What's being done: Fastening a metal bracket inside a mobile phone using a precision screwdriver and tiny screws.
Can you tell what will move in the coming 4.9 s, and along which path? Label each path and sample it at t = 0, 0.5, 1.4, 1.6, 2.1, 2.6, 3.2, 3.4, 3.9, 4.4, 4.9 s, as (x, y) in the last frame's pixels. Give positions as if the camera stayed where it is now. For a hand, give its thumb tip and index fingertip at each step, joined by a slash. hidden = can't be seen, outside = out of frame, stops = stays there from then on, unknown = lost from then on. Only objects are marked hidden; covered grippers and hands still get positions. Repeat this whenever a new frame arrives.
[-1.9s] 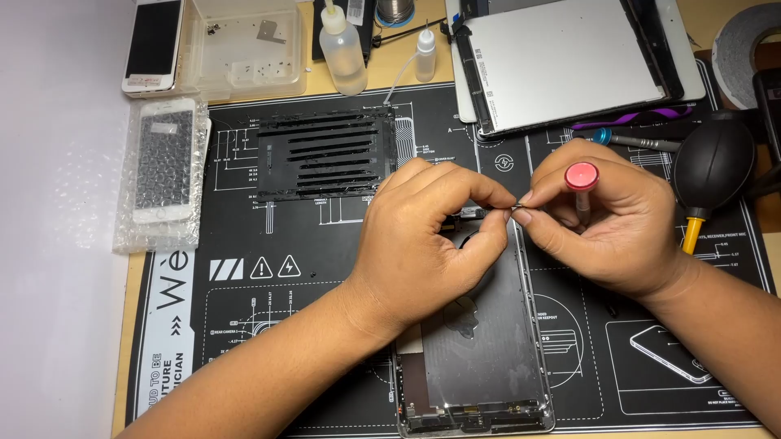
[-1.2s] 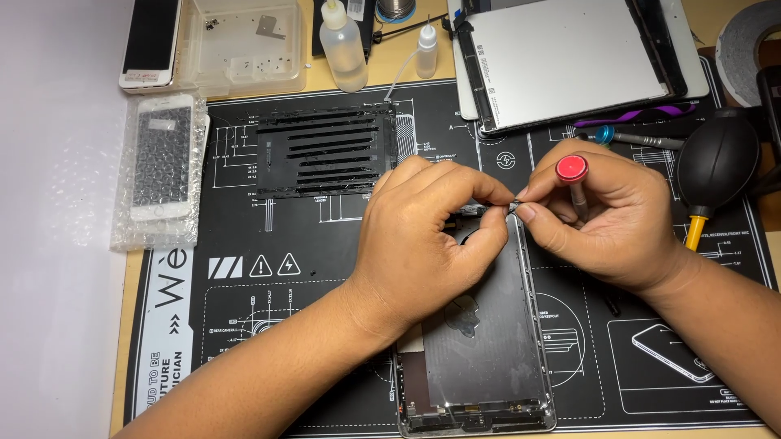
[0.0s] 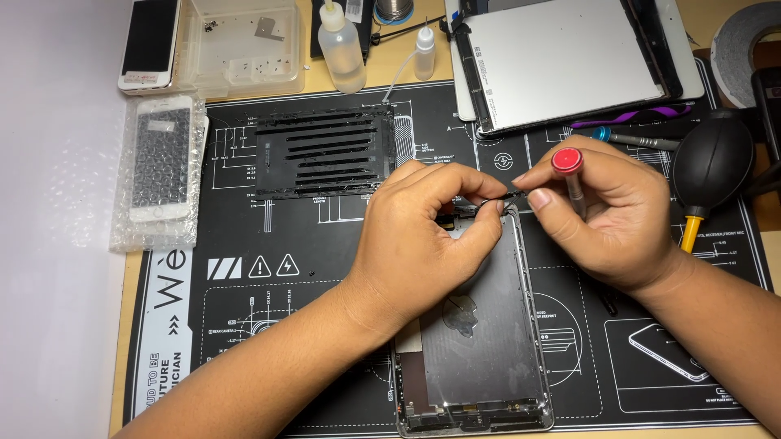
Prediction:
red-capped precision screwdriver: (574, 187) (581, 205) (576, 191) (592, 180) (536, 180) (537, 181) (543, 178) (551, 175) (542, 183) (562, 176) (553, 159)
small metal bracket with black cable: (509, 196) (506, 192) (508, 197) (506, 199) (497, 210) stops
left hand: (494, 206)/(497, 198) (495, 198)/(502, 184) (495, 199)/(500, 196) (492, 203)/(499, 197) (489, 216)/(483, 201) (489, 219)/(490, 207) (490, 204)/(471, 216) (483, 205)/(478, 209) (469, 207)/(476, 215) (465, 209)/(468, 222) (457, 208)/(466, 224)
right hand: (535, 188)/(523, 182) (510, 198)/(526, 185) (519, 191)/(522, 192) (539, 170)/(542, 188) (520, 182)/(520, 174) (517, 181)/(520, 181) (522, 172)/(521, 180) (526, 165)/(534, 184) (510, 180)/(509, 173) (532, 162)/(529, 170) (552, 156)/(547, 130)

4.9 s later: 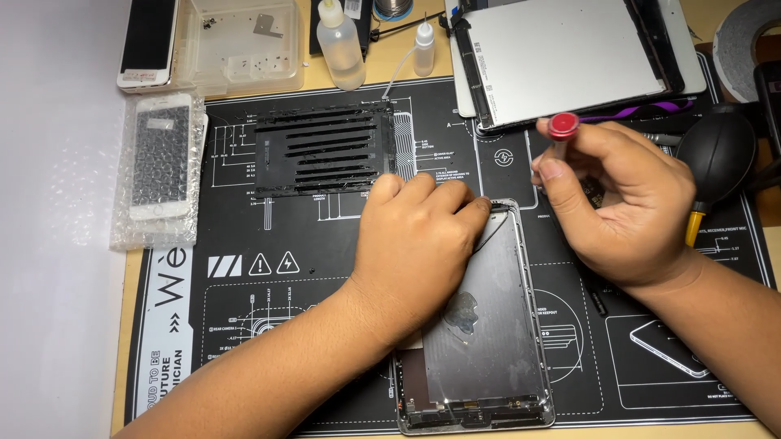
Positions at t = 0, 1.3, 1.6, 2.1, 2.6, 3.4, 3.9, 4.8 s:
red-capped precision screwdriver: (553, 155) (544, 162) (544, 162) (542, 161) (564, 159) (577, 121) (574, 128) (572, 127)
left hand: (457, 205)/(466, 221) (478, 210)/(469, 213) (475, 258)/(493, 212) (468, 257)/(484, 212) (462, 257)/(484, 209) (472, 253)/(485, 205) (465, 255)/(485, 206) (466, 255)/(485, 206)
right hand: (552, 152)/(547, 126) (534, 173)/(580, 122) (535, 175)/(577, 123) (532, 175)/(576, 120) (554, 167)/(619, 113) (573, 118)/(630, 59) (563, 118)/(630, 58) (560, 120)/(620, 60)

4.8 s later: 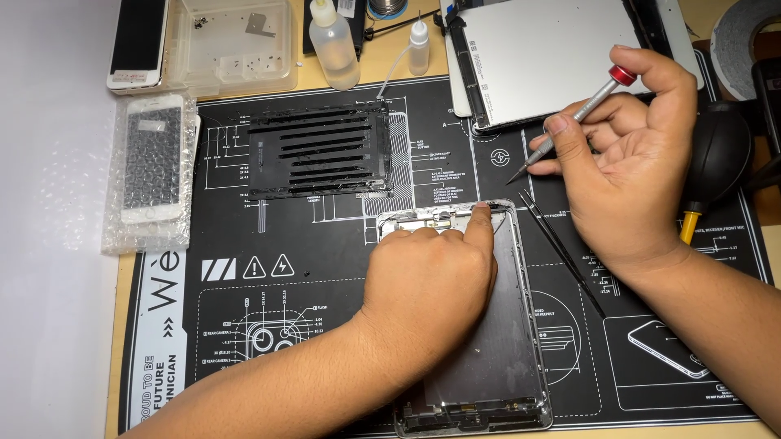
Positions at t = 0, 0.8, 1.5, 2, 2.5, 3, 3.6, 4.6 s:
red-capped precision screwdriver: (567, 127) (542, 164) (536, 170) (523, 176) (518, 177) (524, 168) (522, 171) (554, 123)
right hand: (556, 120)/(616, 59) (527, 172)/(584, 117) (516, 182)/(568, 135) (518, 178)/(547, 148) (521, 178)/(537, 147) (509, 170)/(541, 133) (510, 172)/(541, 143) (548, 130)/(596, 86)

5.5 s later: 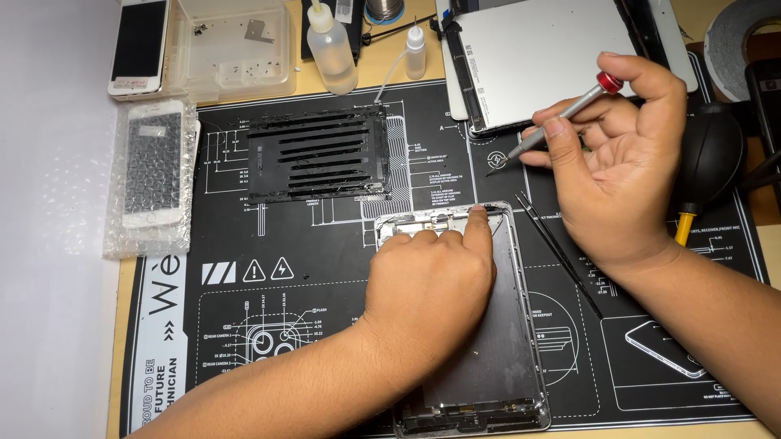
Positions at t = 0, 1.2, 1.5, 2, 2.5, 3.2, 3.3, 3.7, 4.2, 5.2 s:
red-capped precision screwdriver: (552, 127) (553, 132) (552, 132) (551, 131) (552, 130) (540, 166) (538, 168) (532, 170) (513, 182) (507, 181)
right hand: (550, 121)/(604, 66) (542, 121)/(604, 68) (540, 122)/(600, 68) (539, 122)/(599, 67) (540, 120)/(599, 67) (524, 170)/(583, 125) (523, 171)/(581, 128) (516, 172)/(566, 131) (517, 185)/(534, 159) (499, 184)/(519, 158)

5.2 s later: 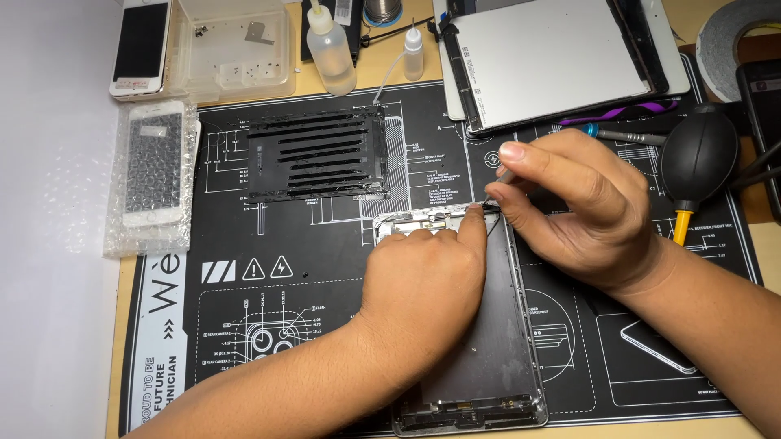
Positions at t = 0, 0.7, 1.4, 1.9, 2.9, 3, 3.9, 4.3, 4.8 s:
red-capped precision screwdriver: (503, 178) (507, 175) (510, 171) (512, 167) (505, 171) (506, 173) (519, 144) (516, 139) (513, 140)
left hand: (461, 251)/(471, 208) (467, 242)/(465, 226) (444, 197)/(441, 190) (452, 216)/(452, 206) (462, 215)/(439, 225) (463, 218)/(437, 226) (382, 158)/(368, 183) (386, 163)/(363, 195) (375, 188)/(374, 195)
right hand: (495, 182)/(514, 155) (495, 180)/(527, 150) (501, 174)/(535, 151) (503, 174)/(532, 136) (502, 176)/(523, 145) (504, 177)/(527, 148) (505, 161)/(547, 119) (507, 155)/(550, 111) (504, 155)/(533, 91)

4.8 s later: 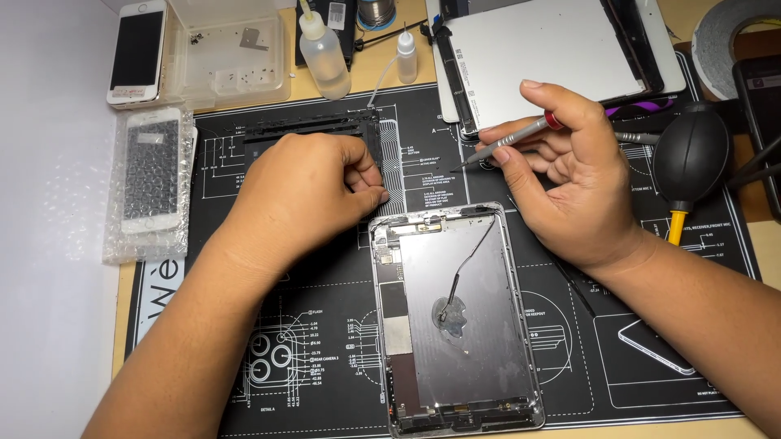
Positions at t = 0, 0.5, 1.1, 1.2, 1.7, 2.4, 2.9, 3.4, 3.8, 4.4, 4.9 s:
red-capped precision screwdriver: (506, 143) (505, 141) (512, 152) (509, 165) (493, 181) (480, 187) (479, 188) (459, 202) (442, 203) (421, 183) (433, 178)
left hand: (371, 192)/(369, 199) (363, 204)/(361, 205) (366, 175)/(363, 178) (376, 169)/(359, 172) (376, 166)/(359, 169) (377, 165)/(360, 168) (376, 166)/(359, 167) (391, 207)/(363, 214) (371, 205)/(349, 217) (344, 214)/(368, 219) (345, 217)/(363, 219)
right hand: (499, 158)/(525, 94) (500, 155)/(526, 107) (501, 166)/(531, 119) (497, 180)/(524, 125) (490, 192)/(508, 131) (479, 202)/(492, 145) (477, 205)/(489, 148) (457, 220)/(469, 175) (446, 214)/(431, 176) (423, 195)/(394, 150) (433, 193)/(418, 143)

